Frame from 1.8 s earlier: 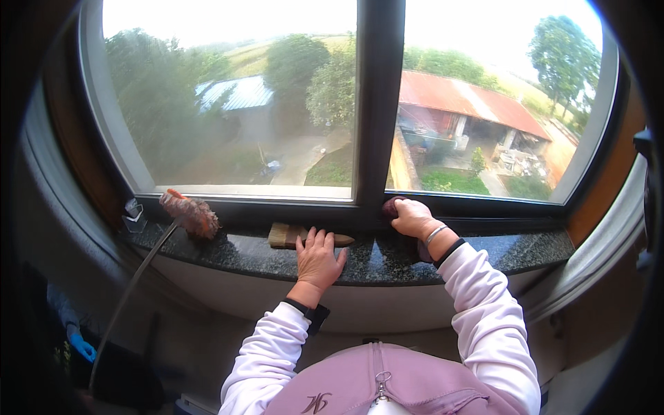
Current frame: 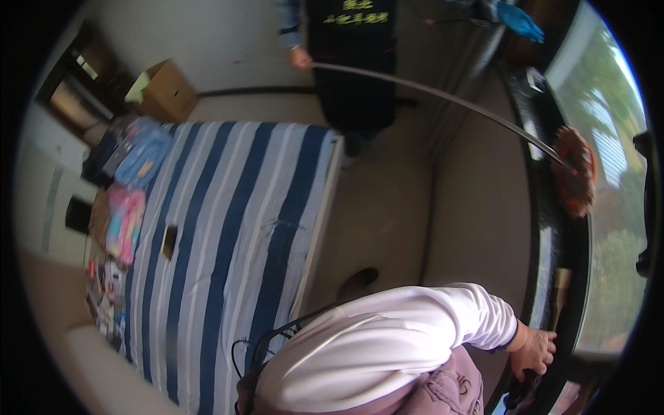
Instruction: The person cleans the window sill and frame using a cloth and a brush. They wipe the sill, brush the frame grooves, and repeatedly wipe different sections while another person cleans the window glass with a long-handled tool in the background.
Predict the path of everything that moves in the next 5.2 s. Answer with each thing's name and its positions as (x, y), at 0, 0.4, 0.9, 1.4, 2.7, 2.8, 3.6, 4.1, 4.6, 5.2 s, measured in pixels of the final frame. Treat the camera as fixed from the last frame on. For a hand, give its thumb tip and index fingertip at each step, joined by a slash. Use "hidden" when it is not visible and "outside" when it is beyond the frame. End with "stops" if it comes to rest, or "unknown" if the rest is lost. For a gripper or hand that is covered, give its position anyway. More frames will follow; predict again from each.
dark maroon cloth: (522, 392) (522, 392) (522, 392) (522, 392) (522, 392) (522, 392) (522, 392) (522, 392) (573, 345) (589, 299)
dark-framed sliding glass window sash: (614, 218) (640, 207) hidden hidden hidden hidden hidden hidden hidden hidden
left hand: (517, 382)/(534, 371) (510, 373)/(535, 366) (512, 375)/(538, 369) (511, 368)/(536, 364) (520, 349)/(540, 351) (519, 348)/(540, 350) (516, 350)/(540, 343) (514, 354)/(538, 358) (594, 313)/(597, 310) (610, 245)/(608, 253)

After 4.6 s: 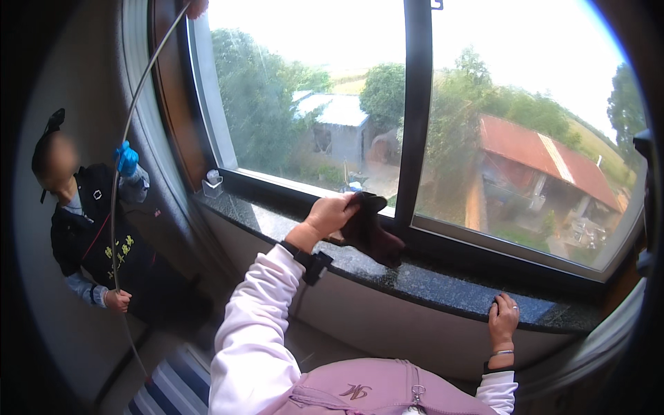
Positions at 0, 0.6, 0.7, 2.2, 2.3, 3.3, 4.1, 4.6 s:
dark maroon cloth: (369, 226) (335, 211) (335, 199) (370, 127) (371, 118) (355, 192) (440, 278) (449, 285)
left hand: (359, 200)/(363, 194) (313, 179)/(322, 180) (309, 166)/(319, 168) (360, 129)/(372, 105) (358, 124)/(372, 101) (377, 200)/(384, 192) (413, 246)/(417, 233) (445, 290)/(445, 270)
right hand: (495, 306)/(498, 298) (491, 307)/(495, 299) (488, 306)/(492, 298) (478, 302)/(483, 294) (477, 302)/(483, 294) (484, 307)/(490, 297) (468, 316)/(476, 301) (493, 298)/(500, 288)

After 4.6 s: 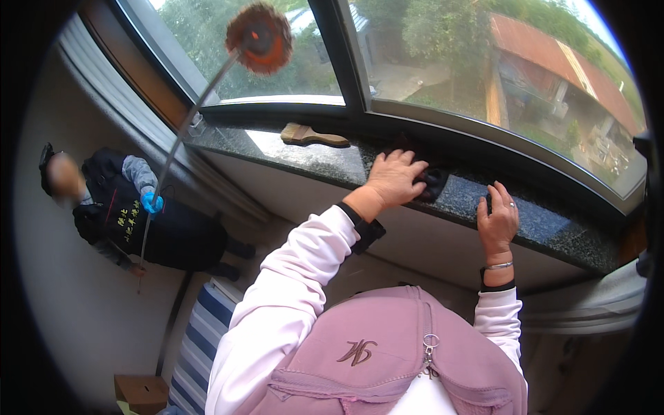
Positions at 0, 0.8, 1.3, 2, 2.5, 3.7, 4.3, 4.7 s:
dark maroon cloth: (423, 178) (368, 160) (455, 180) (366, 121) (427, 150) (593, 204) (610, 221) (569, 211)
wooden paint brush: (309, 136) (290, 144) (350, 154) (349, 155) (359, 159) stops
left hand: (422, 184)/(422, 161) (301, 150)/(305, 146) (362, 168)/(365, 162) (390, 175)/(390, 162) (388, 177)/(388, 168) (372, 171)/(376, 163) (373, 174)/(375, 162) (383, 170)/(383, 163)
right hand: (485, 199)/(492, 187) (349, 178)/(359, 147) (445, 185)/(454, 171) (361, 120)/(360, 117) (429, 129)/(430, 127) (600, 200)/(598, 197) (610, 228)/(611, 223) (568, 215)/(573, 207)

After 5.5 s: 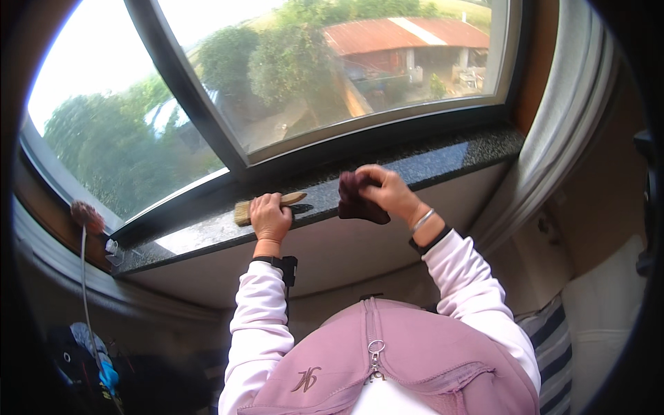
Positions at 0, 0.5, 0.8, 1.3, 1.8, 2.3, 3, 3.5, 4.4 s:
dark maroon cloth: (358, 199) (383, 180) (473, 146) (486, 149) (401, 177) (588, 148) (551, 67) (534, 109) (469, 145)
wooden paint brush: (264, 206) (261, 209) (259, 210) (259, 211) (261, 210) (260, 215) (255, 222) (254, 220) (256, 213)
left hand: (283, 206)/(280, 200) (275, 209)/(273, 201) (271, 213)/(269, 203) (273, 213)/(271, 204) (277, 211)/(274, 203) (277, 217)/(274, 209) (269, 224)/(262, 214) (265, 224)/(262, 213) (266, 215)/(261, 204)
right hand: (359, 188)/(356, 177) (387, 176)/(391, 163) (481, 146)/(485, 136) (491, 154)/(500, 145) (412, 181)/(405, 170) (596, 148)/(598, 151) (554, 73)/(557, 60) (541, 109)/(535, 97) (469, 156)/(464, 149)

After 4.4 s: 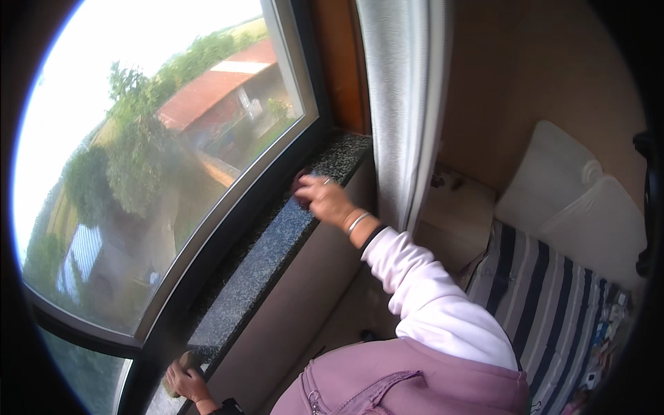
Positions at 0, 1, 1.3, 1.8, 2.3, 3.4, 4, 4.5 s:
dark maroon cloth: (303, 187) (206, 329) (213, 357) (268, 366) (277, 342) (316, 361) (222, 329) (223, 328)
wooden paint brush: (178, 371) (175, 347) stops
left hand: (186, 368)/(176, 361) (195, 335)/(185, 320) (212, 352)/(186, 334) (236, 354)/(233, 345) (247, 332)/(256, 326) (307, 360)/(296, 333) (219, 319)/(206, 308) (217, 319)/(204, 310)
right hand: (310, 197)/(301, 194) (207, 332)/(197, 324) (206, 349)/(193, 337) (250, 350)/(256, 343) (351, 304)/(350, 306) (304, 358)/(292, 351) (246, 263)/(238, 258) (244, 278)/(238, 272)

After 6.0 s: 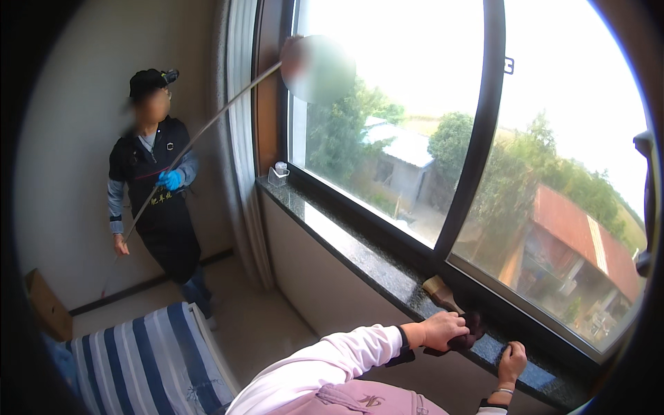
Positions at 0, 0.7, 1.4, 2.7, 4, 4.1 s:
dark maroon cloth: (465, 332) (393, 279) (372, 258) (378, 236) stops
wooden paint brush: (442, 295) (442, 295) (442, 295) (451, 318) (437, 299) (437, 301)
light-framed sliding window screen: (565, 187) (565, 187) (565, 187) (529, 244) (388, 148) (389, 148)
left hand: (449, 345)/(464, 333) (380, 297)/(395, 280) (375, 251)/(372, 243) (435, 244)/(447, 232) (298, 129)/(289, 133) (297, 127)/(288, 131)
right hand: (510, 347)/(511, 344) (523, 355)/(524, 353) (523, 360)/(523, 358) (453, 338)/(461, 321) (439, 321)/(447, 323) (441, 322)/(448, 323)

